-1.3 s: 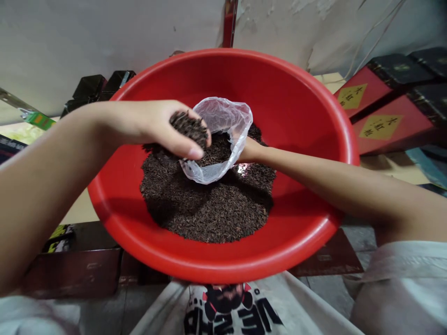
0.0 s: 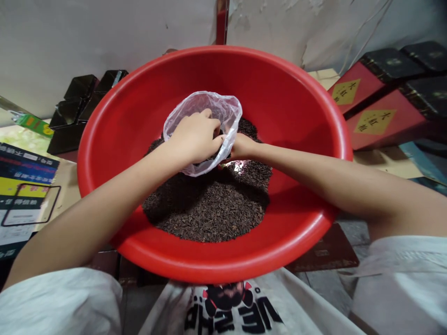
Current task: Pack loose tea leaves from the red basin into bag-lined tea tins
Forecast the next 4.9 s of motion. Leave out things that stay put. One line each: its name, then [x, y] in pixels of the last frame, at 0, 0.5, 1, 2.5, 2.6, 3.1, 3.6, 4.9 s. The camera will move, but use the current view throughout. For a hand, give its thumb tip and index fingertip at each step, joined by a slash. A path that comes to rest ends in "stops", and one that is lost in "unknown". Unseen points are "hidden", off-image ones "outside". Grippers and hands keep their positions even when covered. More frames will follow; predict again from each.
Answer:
red and black tea tin: [208, 163] [204, 162] [205, 161] [211, 170] [212, 169] [206, 157] [207, 159] [195, 157]
clear plastic liner bag: [208, 128] [203, 130] [204, 126] [212, 134] [214, 133] [205, 118] [207, 117] [201, 113]
left hand: [225, 136]/[217, 135] [242, 216]/[241, 203] [244, 218]/[227, 195] [216, 150]/[214, 126] [220, 150]/[221, 128] [185, 122]/[180, 127] [170, 104]/[161, 76] [169, 122]/[176, 112]
right hand: [220, 161]/[213, 141] [221, 162]/[218, 146] [221, 162]/[213, 139] [220, 165]/[209, 137] [220, 165]/[209, 138] [220, 162]/[217, 131] [220, 165]/[212, 142] [201, 136]/[194, 149]

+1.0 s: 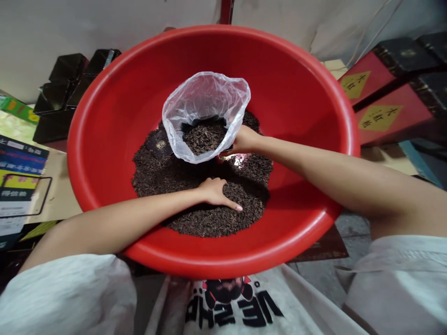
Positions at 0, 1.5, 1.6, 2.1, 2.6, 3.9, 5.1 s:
red and black tea tin: [205, 154] [211, 163] [213, 163] [206, 149] [207, 151] [196, 149] hidden
clear plastic liner bag: [205, 116] [213, 125] [215, 125] [206, 108] [209, 106] [204, 100] [210, 112]
left hand: [244, 212]/[226, 189] [219, 143]/[218, 116] [224, 142]/[225, 118] [186, 110]/[180, 116] [170, 87]/[160, 54] [168, 110]/[176, 98] unknown
right hand: [221, 155]/[214, 130] [220, 159]/[210, 128] [220, 159]/[209, 130] [220, 155]/[218, 122] [221, 159]/[213, 134] [202, 127]/[194, 141] [250, 122]/[237, 109]

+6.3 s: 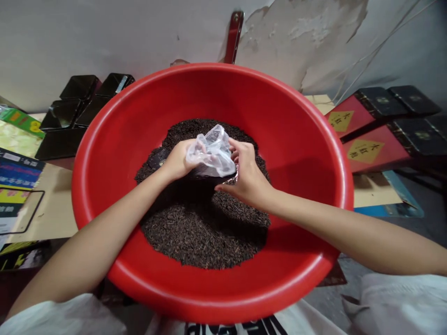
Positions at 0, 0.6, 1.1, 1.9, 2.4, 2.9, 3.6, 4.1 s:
red and black tea tin: [211, 181] [212, 172] [213, 177] [209, 168] [209, 168] [209, 168] [209, 168] [205, 177]
clear plastic liner bag: [212, 154] [218, 151] [217, 152] [217, 163] [212, 164] [210, 156] [208, 158] [204, 161]
black tin lid with gold emblem: [159, 160] [159, 160] [159, 160] [159, 160] [159, 160] [159, 160] [159, 160] [168, 168]
left hand: [213, 157]/[203, 157] [214, 171]/[216, 147] [212, 161]/[213, 156] [213, 161]/[209, 160] [205, 187]/[206, 159] [203, 178]/[208, 156] [204, 177]/[205, 157] [176, 166]/[162, 154]
right hand: [214, 186]/[223, 138] [220, 153]/[214, 161] [215, 184]/[208, 159] [216, 155]/[216, 155] [216, 158]/[215, 153] [209, 184]/[198, 153] [208, 175]/[205, 150] [201, 178]/[204, 146]

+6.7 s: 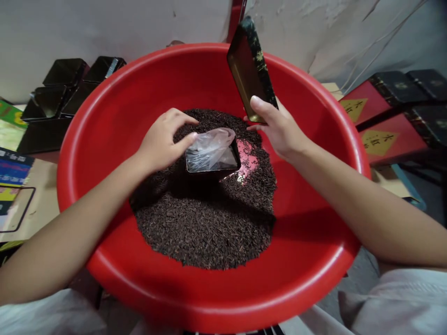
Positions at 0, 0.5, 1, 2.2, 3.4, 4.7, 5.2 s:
black tin lid with gold emblem: [251, 70] [214, 137] [206, 152] [211, 153] [212, 153] [211, 151] [215, 149]
left hand: [196, 133]/[197, 127] [219, 165]/[218, 148] [199, 139]/[199, 124] [197, 181]/[211, 134] [202, 150]/[196, 145] unknown
right hand: [247, 98]/[240, 100] [220, 168]/[218, 111] [218, 184]/[206, 129] [219, 180]/[211, 129] [226, 153]/[223, 142] [226, 123]/[216, 141] [219, 126]/[219, 137]

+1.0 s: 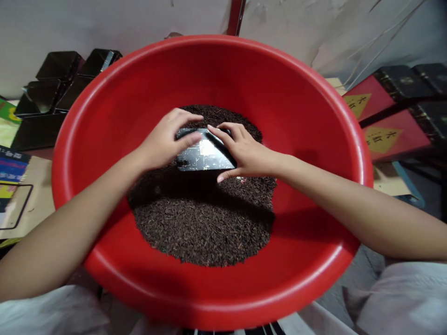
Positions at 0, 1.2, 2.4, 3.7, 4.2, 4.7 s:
red and black tea tin: [205, 169] [209, 171] [211, 169] [210, 167] [213, 164] [221, 183]
black tin lid with gold emblem: [205, 149] [210, 150] [212, 151] [210, 149] [213, 147] [226, 164]
left hand: [198, 136]/[198, 120] [196, 178]/[210, 131] [201, 146]/[195, 142] unknown
right hand: [217, 182]/[206, 125] [218, 177]/[210, 125] [226, 150]/[222, 139] [226, 119]/[216, 137] [218, 122]/[219, 134] [244, 139]/[239, 138]

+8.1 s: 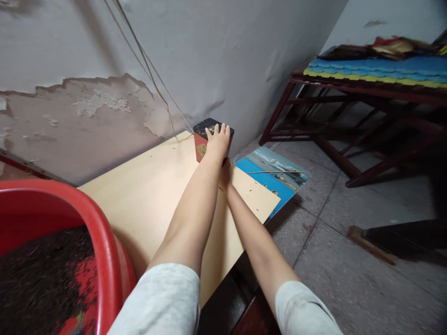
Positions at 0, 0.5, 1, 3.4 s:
left hand: [221, 143]/[228, 127] [231, 156]/[240, 142] outside/[184, 322] unknown

